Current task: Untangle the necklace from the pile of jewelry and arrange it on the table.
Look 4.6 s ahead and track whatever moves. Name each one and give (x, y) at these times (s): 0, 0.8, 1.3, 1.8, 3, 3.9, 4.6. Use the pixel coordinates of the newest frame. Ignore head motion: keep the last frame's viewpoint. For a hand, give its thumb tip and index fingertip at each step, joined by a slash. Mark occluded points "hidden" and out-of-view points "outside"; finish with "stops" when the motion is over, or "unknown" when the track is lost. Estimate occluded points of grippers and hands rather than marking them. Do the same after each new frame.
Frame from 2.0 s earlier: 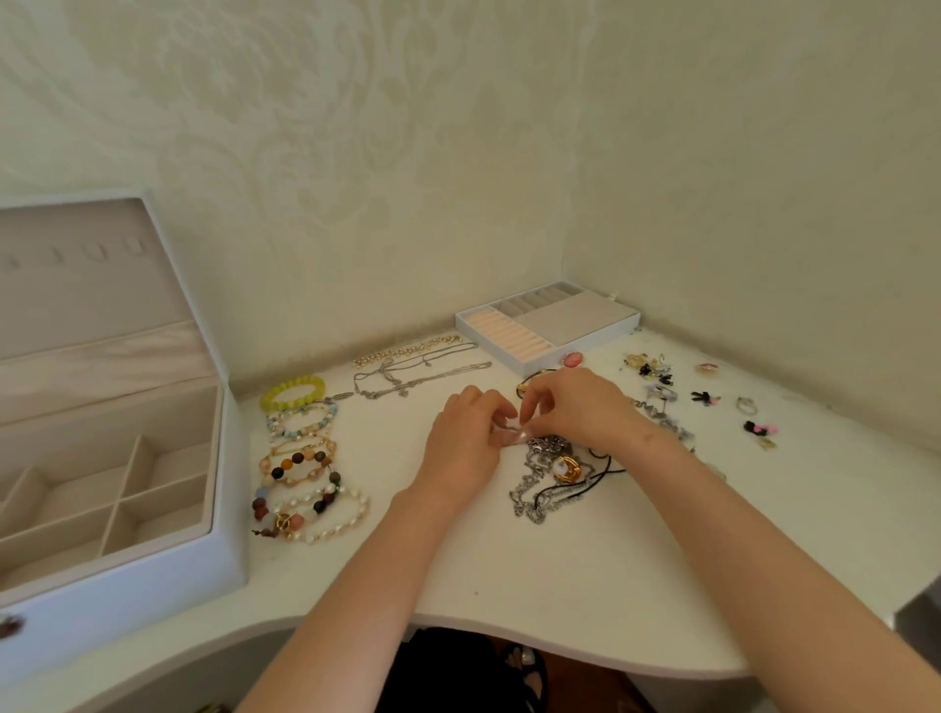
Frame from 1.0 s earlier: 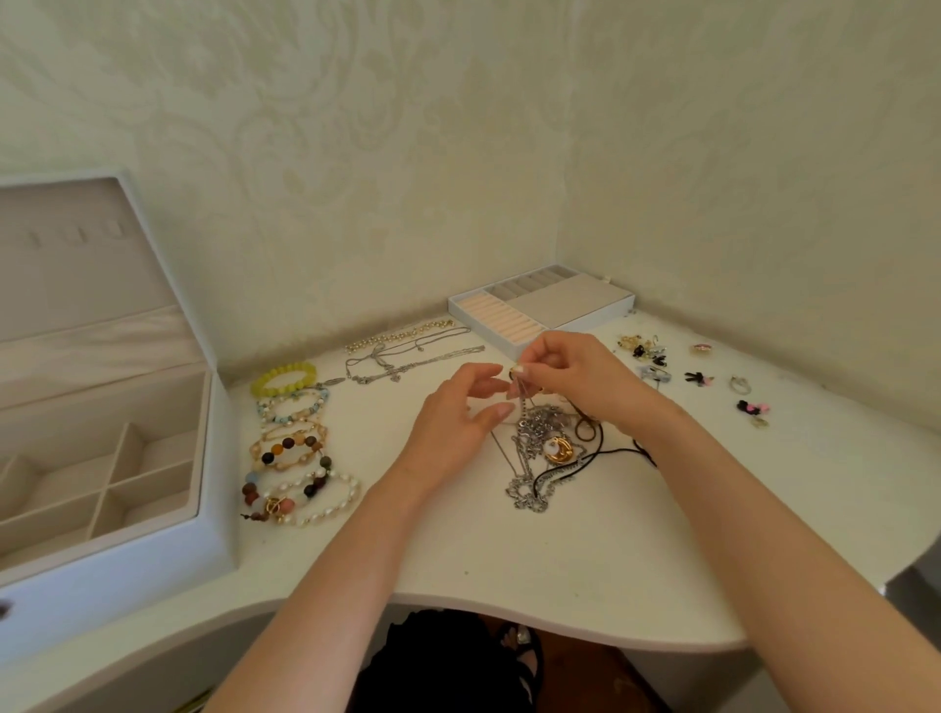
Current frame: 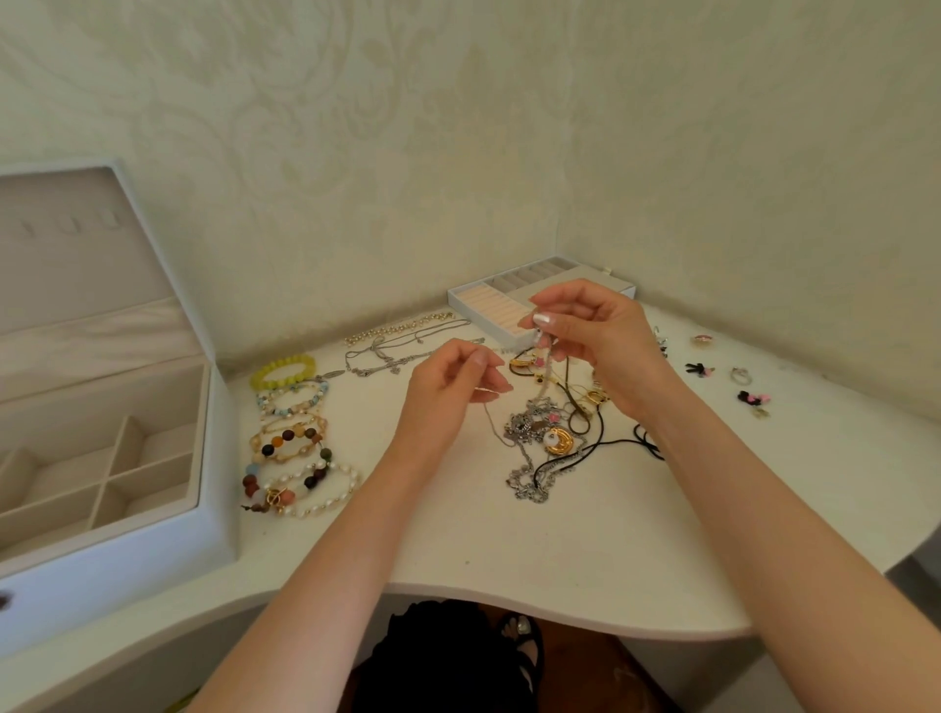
thin silver chain necklace: (518, 400) (506, 379) (483, 399) (471, 410) (474, 341) (425, 372) (425, 376)
left hand: (482, 356)/(501, 365) (497, 357)/(516, 369) (478, 346)/(499, 352) (456, 348)/(475, 357) (440, 330)/(459, 348) (363, 380)/(382, 376) (499, 389)/(487, 375)
right hand: (536, 322)/(535, 304) (512, 355)/(507, 335) (497, 426)/(507, 415) (515, 357)/(525, 369) (520, 329)/(514, 346) (478, 339)/(467, 346) (526, 345)/(507, 340)

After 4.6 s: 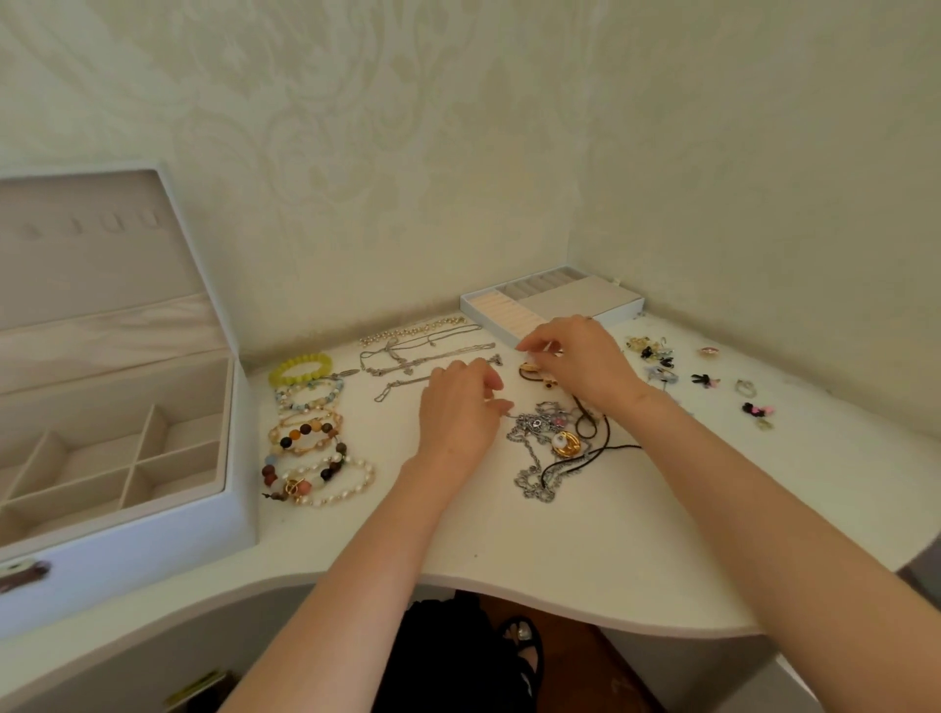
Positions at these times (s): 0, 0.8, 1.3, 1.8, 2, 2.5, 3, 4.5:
silver necklace with pink charm: (550, 420) (558, 447) (555, 444) (531, 431) (542, 420) (538, 399) (505, 367) (532, 347)
left hand: (508, 393)/(496, 379) (544, 420)/(560, 416) (534, 429)/(539, 431) (485, 411)/(507, 403) (532, 405)/(532, 402) (528, 390)/(522, 402) (476, 357)/(483, 372) (499, 362)/(506, 373)
right hand: (535, 351)/(516, 346) (571, 368)/(571, 367) (546, 393)/(544, 385) (546, 430)/(544, 416) (543, 415)/(551, 402) (530, 379)/(526, 369) (533, 387)/(518, 369) (576, 329)/(558, 310)

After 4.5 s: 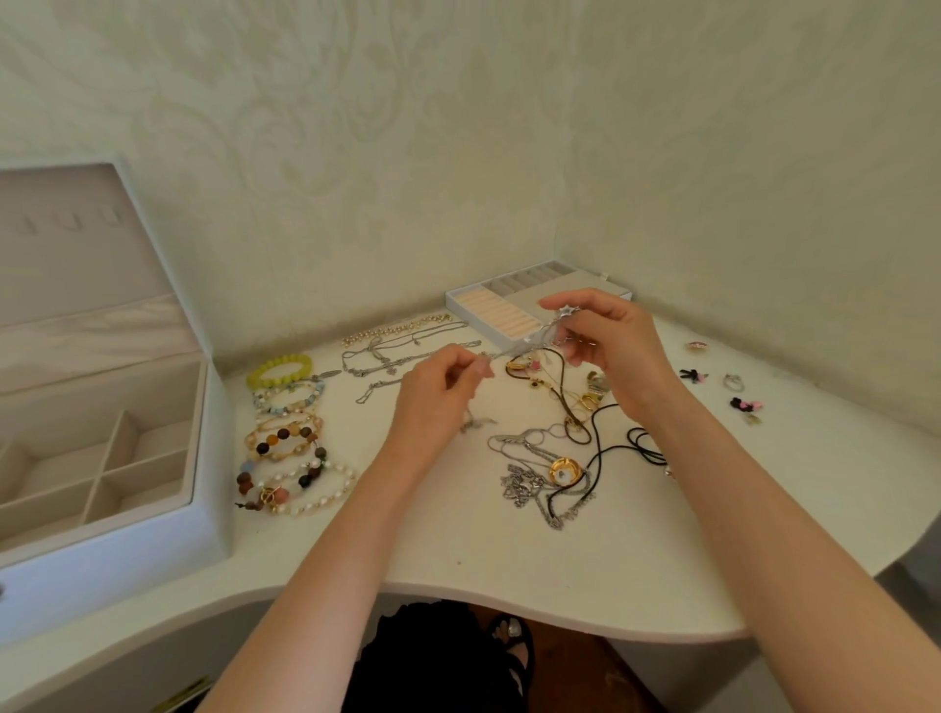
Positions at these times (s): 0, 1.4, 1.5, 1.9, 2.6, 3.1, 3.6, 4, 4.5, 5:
thin silver chain necklace: (387, 384) (387, 384) (387, 384) (387, 384) (387, 384) (411, 367) stops
silver necklace with pink charm: (518, 345) (441, 398) (440, 400) (440, 401) (447, 399) (447, 399) (441, 396) (430, 383) stops
brown cord necklace with gold pendant: (560, 391) (560, 391) (560, 391) (560, 391) (560, 391) (560, 391) (560, 391) (560, 391) (535, 381) (550, 384)
left hand: (485, 361)/(492, 372) (374, 403)/(390, 378) (377, 402)/(391, 377) (413, 391)/(392, 382) (416, 387)/(384, 378) (420, 368)/(384, 353) (434, 407)/(392, 372) (444, 415)/(393, 384) (499, 411)/(492, 366) (511, 432)/(510, 398)
right hand: (562, 326)/(543, 306) (466, 373)/(448, 361) (469, 386)/(453, 373) (471, 399)/(458, 390) (447, 379)/(468, 388) (438, 359)/(448, 362) (463, 376)/(463, 353) (459, 404)/(464, 368) (535, 363)/(505, 358) (561, 364)/(538, 365)

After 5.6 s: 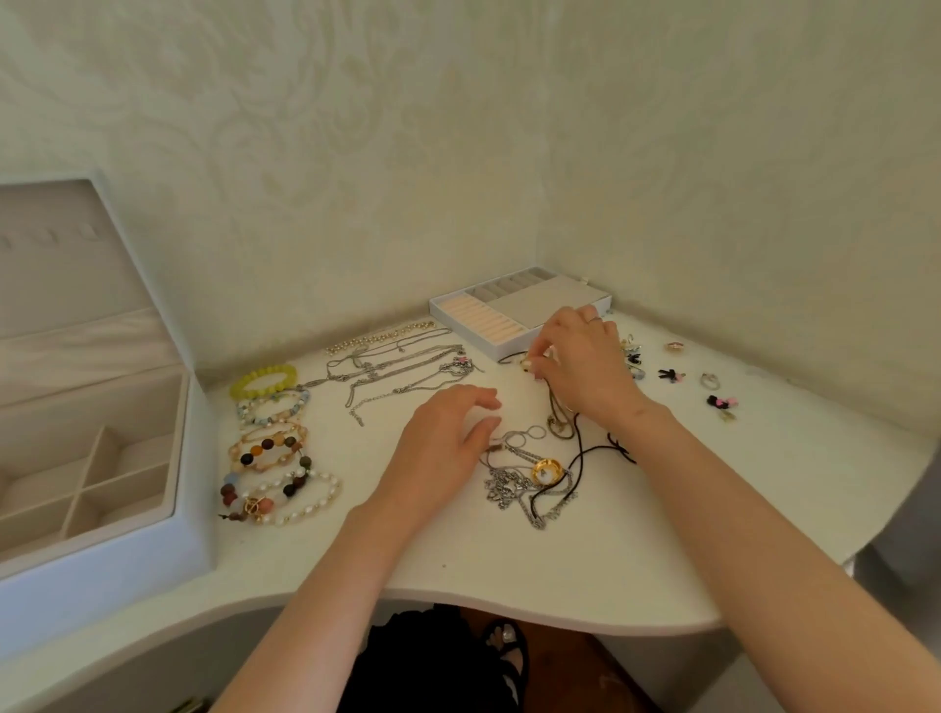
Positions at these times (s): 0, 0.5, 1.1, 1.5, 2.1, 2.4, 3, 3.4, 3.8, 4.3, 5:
brown cord necklace with gold pendant: (547, 384) (552, 356) (553, 330) (555, 326) (555, 356) (542, 346) (519, 333) (524, 326) (524, 361) (469, 340) (494, 355)
left hand: (494, 415)/(503, 400) (509, 375)/(539, 351) (516, 367)/(527, 330) (526, 374)/(538, 335) (550, 347)/(548, 338) (524, 324)/(537, 329) (476, 300)/(491, 308) (481, 310)/(471, 339) (558, 347)/(552, 366) (478, 321)/(483, 336) (487, 331)/(509, 344)
right hand: (531, 355)/(531, 354) (552, 310)/(553, 313) (567, 282)/(572, 287) (571, 278)/(575, 281) (539, 317)/(539, 315) (547, 321)/(540, 312) (531, 346)/(515, 329) (549, 325)/(539, 308) (534, 332)/(525, 313) (519, 398)/(505, 387) (478, 357)/(468, 368)

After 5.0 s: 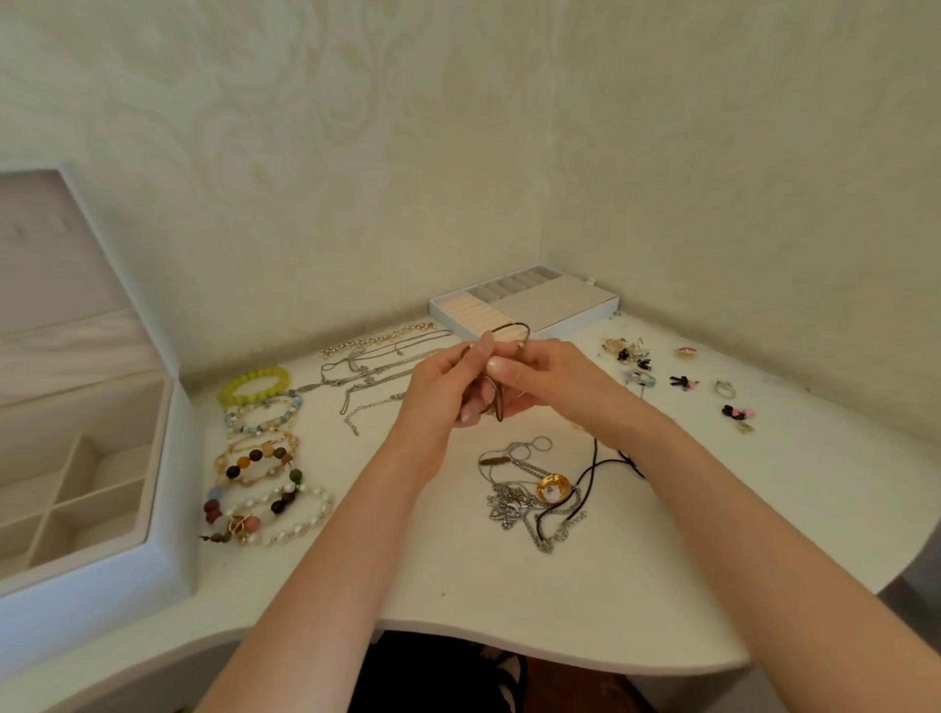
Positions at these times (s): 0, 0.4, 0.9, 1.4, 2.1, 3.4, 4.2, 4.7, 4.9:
brown cord necklace with gold pendant: (498, 363) (491, 345) (485, 359) (482, 394) (455, 404) (460, 374) (471, 397) stops
left hand: (491, 336)/(515, 350) (456, 335)/(467, 353) (417, 345)/(412, 372) (428, 392)/(419, 406) (454, 335)/(465, 340) (407, 330)/(414, 333) (431, 376)/(436, 346) (468, 336)/(480, 338) (458, 332)/(475, 329)
right hand: (481, 365)/(470, 376) (546, 309)/(543, 339) (550, 323)/(539, 327) (527, 343)/(512, 321) (475, 356)/(461, 329) (503, 346)/(490, 320) (496, 330)/(489, 334) (492, 326)/(488, 338) (490, 322)/(482, 341)

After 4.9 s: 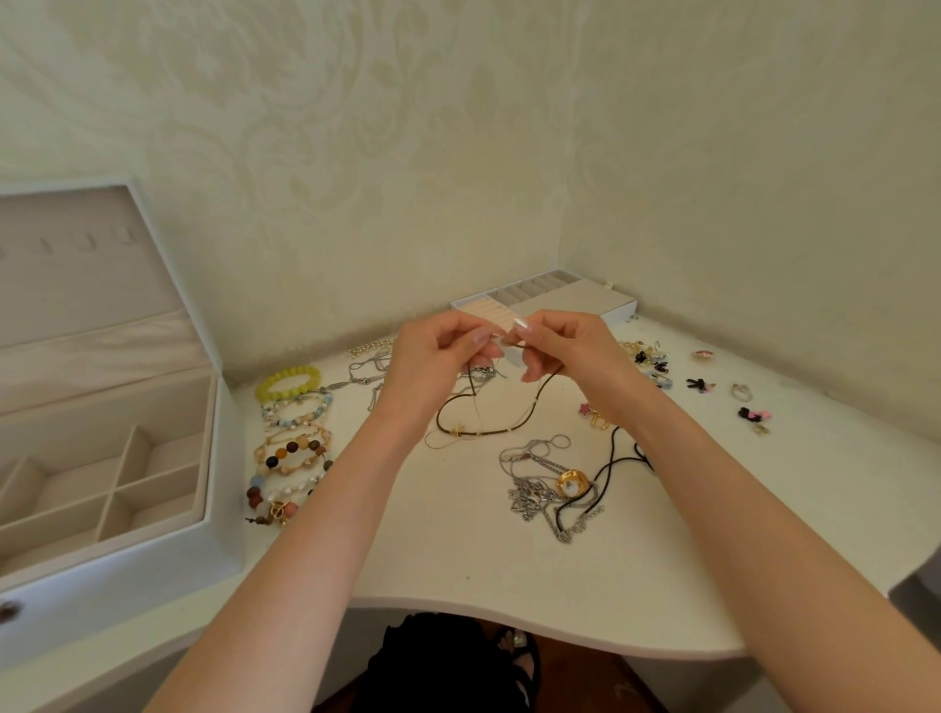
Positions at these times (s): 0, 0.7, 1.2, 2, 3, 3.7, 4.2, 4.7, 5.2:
brown cord necklace with gold pendant: (496, 394) (500, 391) (500, 391) (498, 393) (487, 341) (463, 345) (455, 338) (472, 350) (468, 333)
left hand: (482, 334)/(498, 332) (479, 334)/(482, 325) (464, 326)/(464, 331) (461, 324)/(465, 346) (418, 256)/(413, 279) (385, 291)/(400, 286) (377, 279)/(378, 274) (429, 336)/(429, 349) (379, 282)/(387, 300)
right hand: (512, 325)/(505, 343) (510, 334)/(509, 349) (518, 326)/(509, 340) (532, 307)/(520, 333) (526, 334)/(515, 354) (531, 358)/(516, 336) (543, 347)/(536, 344) (559, 316)/(542, 306) (554, 330)/(529, 329)

